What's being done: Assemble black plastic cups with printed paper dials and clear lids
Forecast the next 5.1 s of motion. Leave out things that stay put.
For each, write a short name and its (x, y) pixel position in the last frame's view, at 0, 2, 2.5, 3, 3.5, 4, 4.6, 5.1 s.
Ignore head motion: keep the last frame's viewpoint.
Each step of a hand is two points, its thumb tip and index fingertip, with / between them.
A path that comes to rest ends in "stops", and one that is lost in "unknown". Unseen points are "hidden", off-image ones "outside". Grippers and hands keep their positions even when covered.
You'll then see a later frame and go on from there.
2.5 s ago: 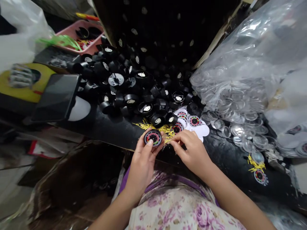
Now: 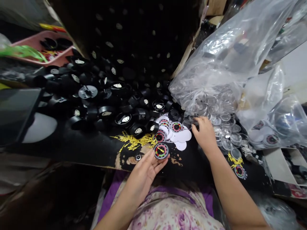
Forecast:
black plastic cup: (152, 127) (151, 166) (137, 159) (133, 157) (135, 158) (145, 153) (149, 169) (128, 160)
printed paper dial: hidden (160, 139) (168, 137) (164, 141) (158, 146) (147, 158) (147, 171) (124, 162)
left hand: (154, 149)/(160, 148) (144, 163)/(156, 159) (130, 153)/(139, 149) (100, 168)/(128, 153) (108, 168)/(127, 150) (140, 160)/(144, 147) (148, 170)/(149, 161) (123, 160)/(127, 152)
right hand: (193, 124)/(191, 119) (159, 149)/(157, 142) (167, 132)/(172, 134) unknown

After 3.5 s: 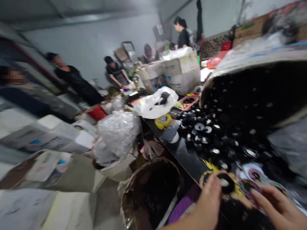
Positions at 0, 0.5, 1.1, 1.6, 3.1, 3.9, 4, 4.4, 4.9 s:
black plastic cup: (224, 183) (232, 185) (233, 204) (215, 181) (233, 184) (243, 195) (241, 191) (242, 191) (243, 194)
printed paper dial: (250, 188) (240, 191) (233, 206) (215, 180) (234, 185) (246, 199) (242, 191) (242, 190) (244, 196)
yellow plastic pointer: hidden hidden hidden hidden (236, 187) (241, 191) (241, 192) (242, 189) hidden
clear plastic lid: hidden (295, 186) (295, 186) (295, 186) (295, 186) (295, 186) (295, 186) (297, 185) (244, 195)
left hand: (216, 176)/(225, 173) (233, 188)/(233, 179) (234, 205)/(234, 198) (215, 179)/(217, 175) (238, 190)/(236, 181) (242, 194)/(241, 187) (239, 189)/(239, 183) (236, 182)/(242, 184) (247, 194)/(247, 185)
right hand: (247, 190)/(247, 187) (242, 186)/(242, 187) (244, 205)/(240, 199) (229, 183)/(230, 185) (242, 191)/(239, 189) (257, 195)/(256, 197) (278, 190)/(277, 186) (305, 193)/(298, 177) (248, 190)/(241, 182)

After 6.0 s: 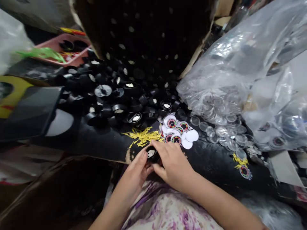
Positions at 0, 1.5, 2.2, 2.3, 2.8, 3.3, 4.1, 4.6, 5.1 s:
black plastic cup: (152, 154) (158, 145) (164, 152) (164, 156) (139, 161) (141, 156) (156, 146) (157, 148) (159, 146)
printed paper dial: (176, 140) (170, 145) (167, 153) (165, 157) (139, 161) (142, 156) (157, 147) (160, 151) (161, 148)
left hand: (147, 149)/(152, 144) (152, 145)/(157, 139) (164, 154)/(167, 146) (166, 159)/(167, 150) (137, 159)/(138, 150) (140, 155)/(141, 148) (157, 147)/(157, 140) (159, 152)/(158, 146) (160, 151)/(159, 142)
right hand: (156, 160)/(154, 140) (173, 142)/(166, 139) (168, 149)/(168, 144) (168, 154)/(167, 148) (158, 147)/(159, 147) (159, 145)/(161, 146) (161, 148)/(162, 152) (162, 151)/(167, 157) (163, 148)/(162, 149)

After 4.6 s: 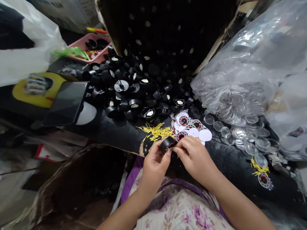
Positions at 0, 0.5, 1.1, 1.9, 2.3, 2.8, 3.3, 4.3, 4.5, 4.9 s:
black plastic cup: (168, 144) (169, 143) (177, 147) (181, 150) (154, 161) hidden hidden hidden hidden hidden
black plastic cup: (111, 112) (111, 112) (111, 112) (111, 112) (111, 112) (109, 111) (151, 141) (171, 145) (174, 139) (176, 143)
printed paper dial: (170, 148) (171, 144) (177, 146) (182, 151) hidden hidden hidden hidden hidden hidden
printed paper dial: hidden hidden (182, 137) (182, 137) (182, 137) (182, 137) (183, 136) (185, 134) (187, 137) (179, 144)
yellow plastic pointer: (171, 149) (172, 145) (177, 146) hidden hidden hidden hidden hidden hidden hidden
clear plastic lid: (218, 126) (218, 126) (228, 132) (183, 150) hidden hidden hidden hidden hidden hidden
left hand: (170, 148)/(169, 142) (171, 147)/(170, 138) (173, 147)/(172, 139) (182, 150)/(183, 140) (148, 165)/(150, 153) (112, 114)/(107, 108) (146, 146)/(147, 136) (162, 138)/(172, 135) (169, 136)/(175, 134) (175, 145)/(177, 136)
right hand: (173, 147)/(178, 154) (174, 145)/(173, 146) (222, 133)/(224, 125) (181, 134)/(183, 142) (165, 141)/(165, 147) (162, 153)/(162, 159) (160, 143)/(154, 134) (191, 133)/(186, 132) (189, 135)/(185, 131) (181, 140)/(183, 139)

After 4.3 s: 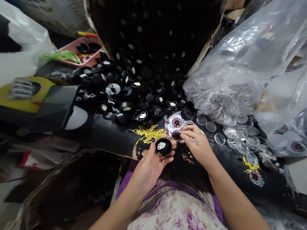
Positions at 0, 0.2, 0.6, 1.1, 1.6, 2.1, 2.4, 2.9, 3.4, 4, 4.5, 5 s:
black plastic cup: (163, 147) (165, 141) (168, 145) (167, 154) (148, 151) (155, 145) (157, 149) (154, 148) (149, 145) (161, 147) (161, 148) (164, 146)
printed paper dial: (177, 135) (178, 139) (171, 146) (167, 155) (149, 151) (155, 145) (157, 150) (154, 149) (149, 145) (164, 148) (164, 150) (164, 147)
left hand: (153, 140)/(164, 137) (160, 139)/(167, 136) (167, 147)/(169, 138) (170, 155)/(169, 148) (149, 150)/(150, 146) (155, 145)/(159, 143) (156, 150)/(158, 143) (155, 150)/(157, 142) (154, 146)/(153, 138) (164, 151)/(164, 144) (163, 151)/(163, 143) (162, 147)/(165, 144)
right hand: (182, 134)/(178, 133) (180, 137)/(177, 133) (172, 141)/(174, 141) (173, 151)/(173, 147) (167, 140)/(167, 141) (169, 146)/(167, 147) (170, 147)/(171, 149) (168, 146)/(170, 149) (168, 149)/(168, 152) (168, 150)/(169, 155) (167, 152)/(172, 160) (169, 146)/(168, 149)

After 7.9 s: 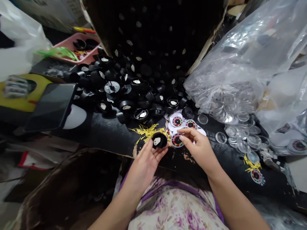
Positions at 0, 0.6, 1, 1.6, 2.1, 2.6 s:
black plastic cup: (159, 141) (168, 142) (170, 154) (158, 143) (160, 139) (163, 143)
printed paper dial: (177, 140) (171, 142) (171, 156) (157, 144) (160, 140) (164, 145)
left hand: (154, 139)/(160, 136) (167, 145)/(169, 138) (170, 156)/(170, 148) (155, 144)/(155, 138) (158, 141)/(156, 132) (166, 146)/(165, 141)
right hand: (179, 137)/(177, 132) (173, 138)/(178, 139) (177, 153)/(174, 149) (168, 139)/(169, 140) (167, 144)/(166, 148) (170, 147)/(172, 153)

